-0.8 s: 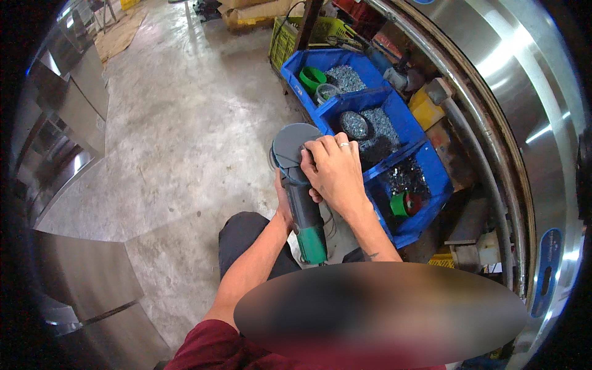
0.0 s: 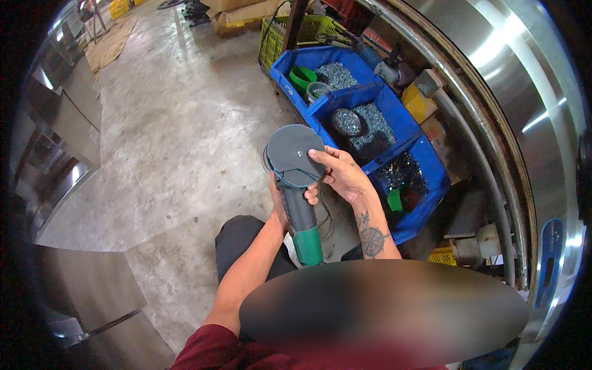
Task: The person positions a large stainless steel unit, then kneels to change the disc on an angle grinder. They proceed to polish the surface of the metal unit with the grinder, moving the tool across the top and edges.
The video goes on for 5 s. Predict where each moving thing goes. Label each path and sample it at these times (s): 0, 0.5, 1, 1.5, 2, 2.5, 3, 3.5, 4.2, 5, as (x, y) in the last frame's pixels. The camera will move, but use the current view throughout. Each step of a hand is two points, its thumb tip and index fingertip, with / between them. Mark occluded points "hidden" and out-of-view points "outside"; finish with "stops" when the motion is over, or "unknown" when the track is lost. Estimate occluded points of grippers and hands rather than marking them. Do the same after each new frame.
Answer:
green and black angle grinder: (300, 209) (298, 211) (291, 211) (291, 214) (291, 214) (294, 206) (299, 201) (295, 203) (285, 205) (238, 209)
large dark gray sanding disc: (297, 154) (320, 150) (390, 181) hidden hidden hidden hidden hidden hidden hidden
red abrasive disc: (410, 199) (410, 199) (410, 199) (410, 199) (410, 199) (410, 199) (409, 196) (383, 180) (376, 187) (376, 187)
left hand: (269, 165)/(311, 170) (271, 167)/(311, 174) (266, 166)/(301, 168) (268, 168)/(302, 170) (266, 165)/(304, 171) (267, 157)/(300, 174) (273, 155)/(303, 169) (271, 156)/(300, 167) (259, 160)/(290, 168) (187, 158)/(228, 149)
right hand: (313, 152)/(310, 154) (339, 149)/(328, 143) (395, 187)/(395, 190) (369, 188)/(377, 190) (367, 193)/(377, 195) (387, 216)/(385, 206) (408, 197)/(413, 197) (388, 182)/(389, 188) (387, 212)/(387, 202) (404, 217)/(405, 209)

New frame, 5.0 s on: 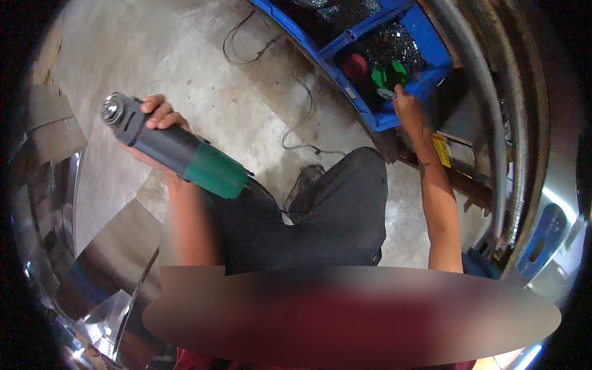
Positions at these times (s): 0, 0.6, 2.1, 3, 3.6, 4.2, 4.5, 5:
green and black angle grinder: (174, 150) (97, 329) hidden hidden hidden hidden hidden hidden
small light gray polishing disc: (386, 93) (419, 187) hidden hidden hidden hidden hidden hidden
left hand: (116, 134)/(141, 103) (46, 283)/(44, 270) unknown
right hand: (394, 99)/(396, 89) (427, 197)/(435, 187) unknown

